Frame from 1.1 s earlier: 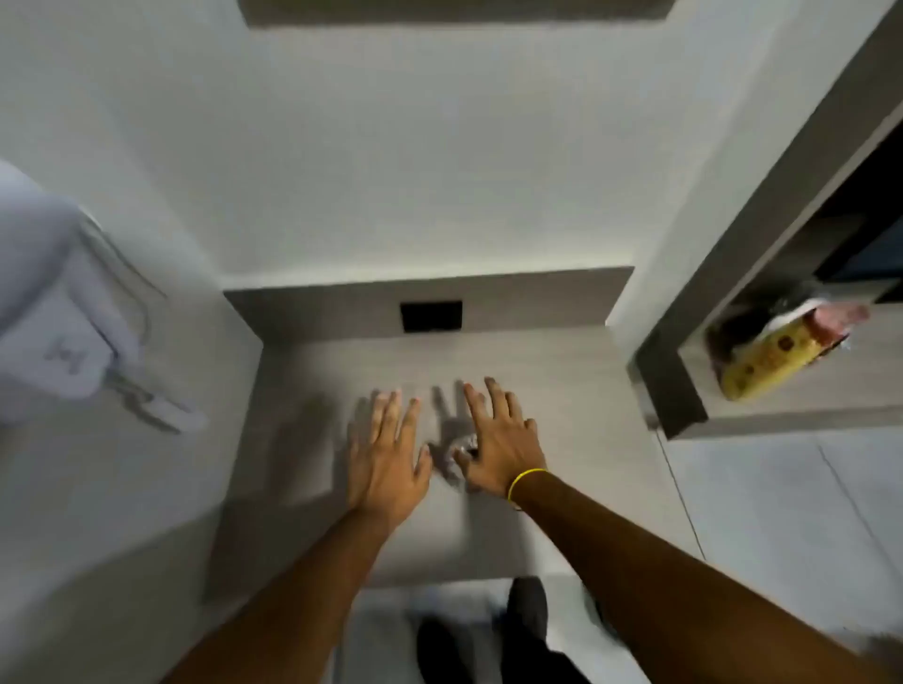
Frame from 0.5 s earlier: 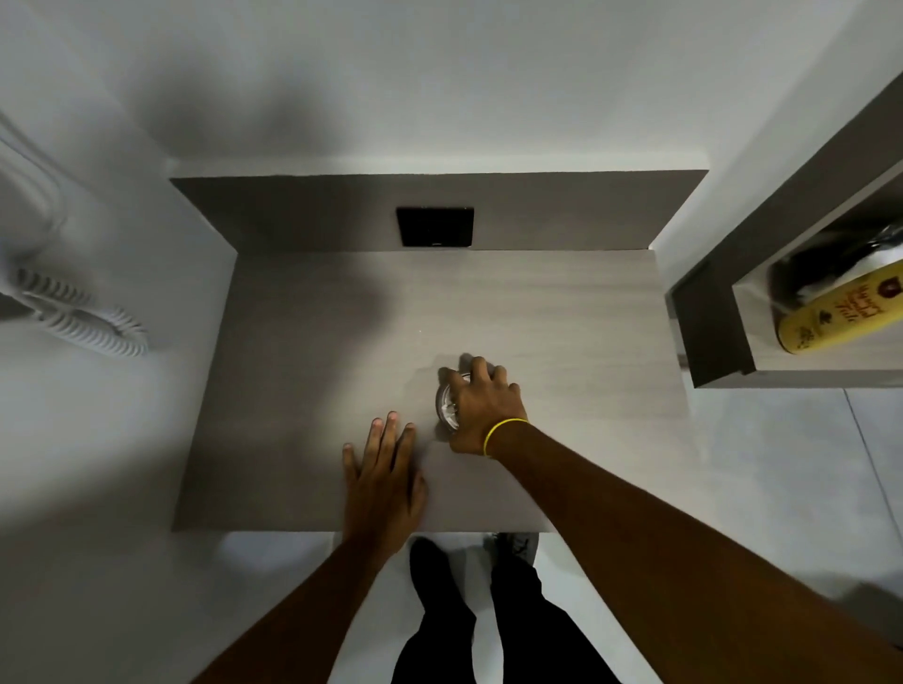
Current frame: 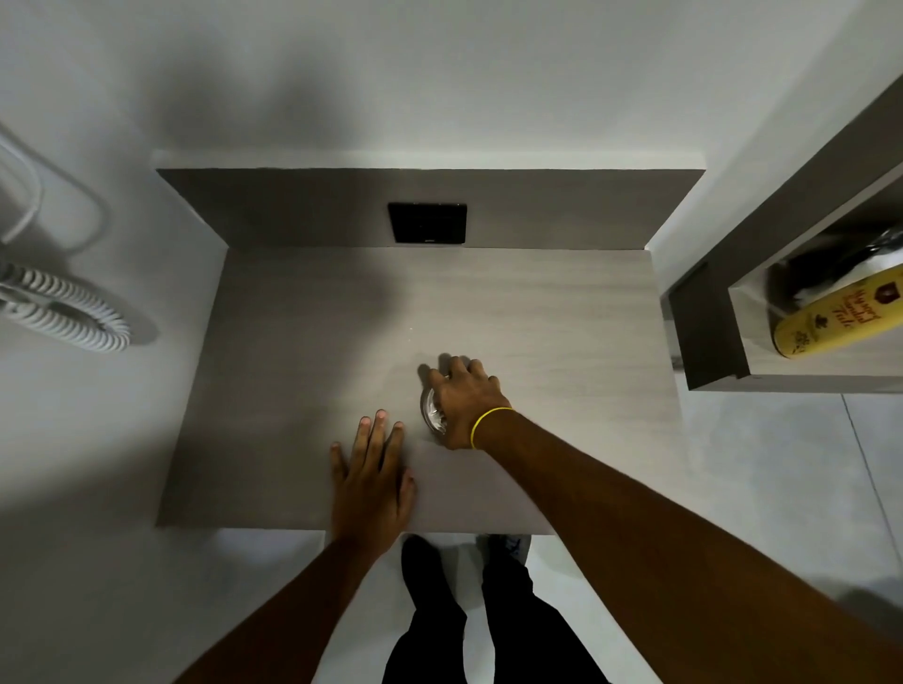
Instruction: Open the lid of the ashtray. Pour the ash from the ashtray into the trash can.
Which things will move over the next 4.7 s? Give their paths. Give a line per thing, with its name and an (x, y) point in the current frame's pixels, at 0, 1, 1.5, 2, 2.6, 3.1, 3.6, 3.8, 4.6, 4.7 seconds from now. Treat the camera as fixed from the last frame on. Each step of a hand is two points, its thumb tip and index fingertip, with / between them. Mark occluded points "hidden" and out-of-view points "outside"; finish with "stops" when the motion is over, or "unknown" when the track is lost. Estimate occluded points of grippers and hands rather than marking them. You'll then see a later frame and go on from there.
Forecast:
metal ashtray lid with center hole: (446, 408) (464, 418) (518, 404) (548, 404) (545, 408) stops
round metal ashtray bowl: hidden (461, 418) (461, 418) (461, 418) (530, 405) (796, 553) (712, 573) (694, 565) hidden hidden
left hand: (405, 474)/(394, 430) (409, 473)/(394, 429) (407, 474)/(393, 429) (405, 474)/(393, 427) (470, 436)/(470, 389) (678, 528)/(708, 495) (703, 544)/(711, 514) (714, 543)/(703, 512) (700, 537)/(694, 513) (694, 533)/(693, 512)
right hand: (447, 443)/(430, 371) (463, 457)/(449, 380) (502, 436)/(511, 368) (505, 421)/(509, 382) (555, 439)/(548, 407) (780, 583)/(813, 572) (712, 581)/(710, 535) (696, 575)/(690, 543) (679, 562)/(661, 525) (680, 562)/(674, 544)

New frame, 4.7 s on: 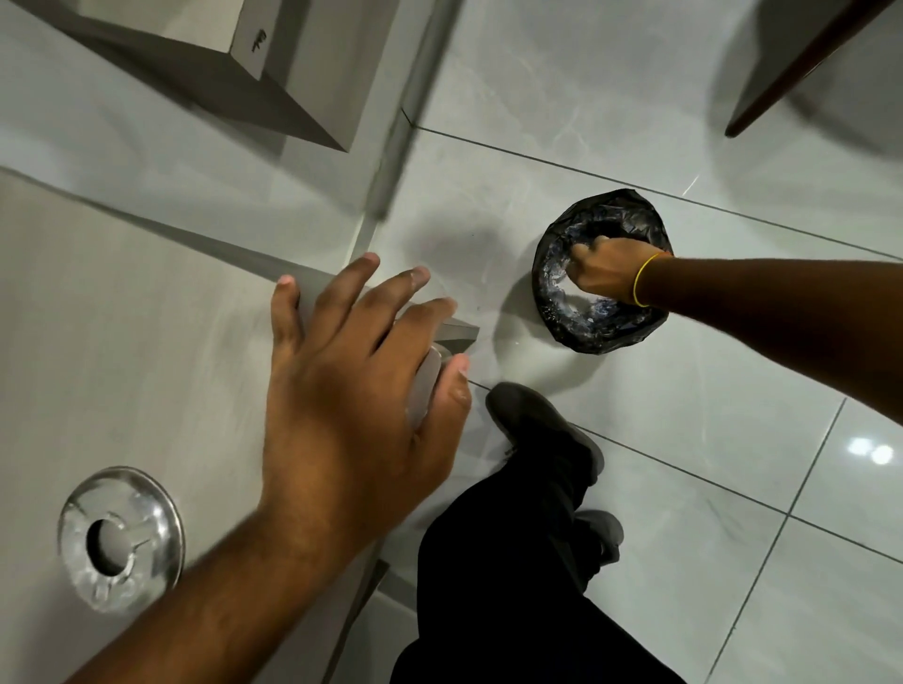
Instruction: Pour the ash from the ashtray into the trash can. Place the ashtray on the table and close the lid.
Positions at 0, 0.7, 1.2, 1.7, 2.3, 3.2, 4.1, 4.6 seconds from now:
metal ashtray lid with center hole: (120, 540) (120, 540) (120, 540) (120, 540) (120, 540) outside outside outside
round metal ashtray bowl: hidden hidden (547, 188) outside outside outside hidden hidden
left hand: (443, 350)/(430, 311) (452, 363)/(440, 326) (469, 374)/(441, 291) outside/(93, 623) outside outside outside outside
right hand: (599, 267)/(578, 260) (590, 261)/(562, 237) (597, 218)/(576, 171) outside outside/(36, 675) outside outside outside

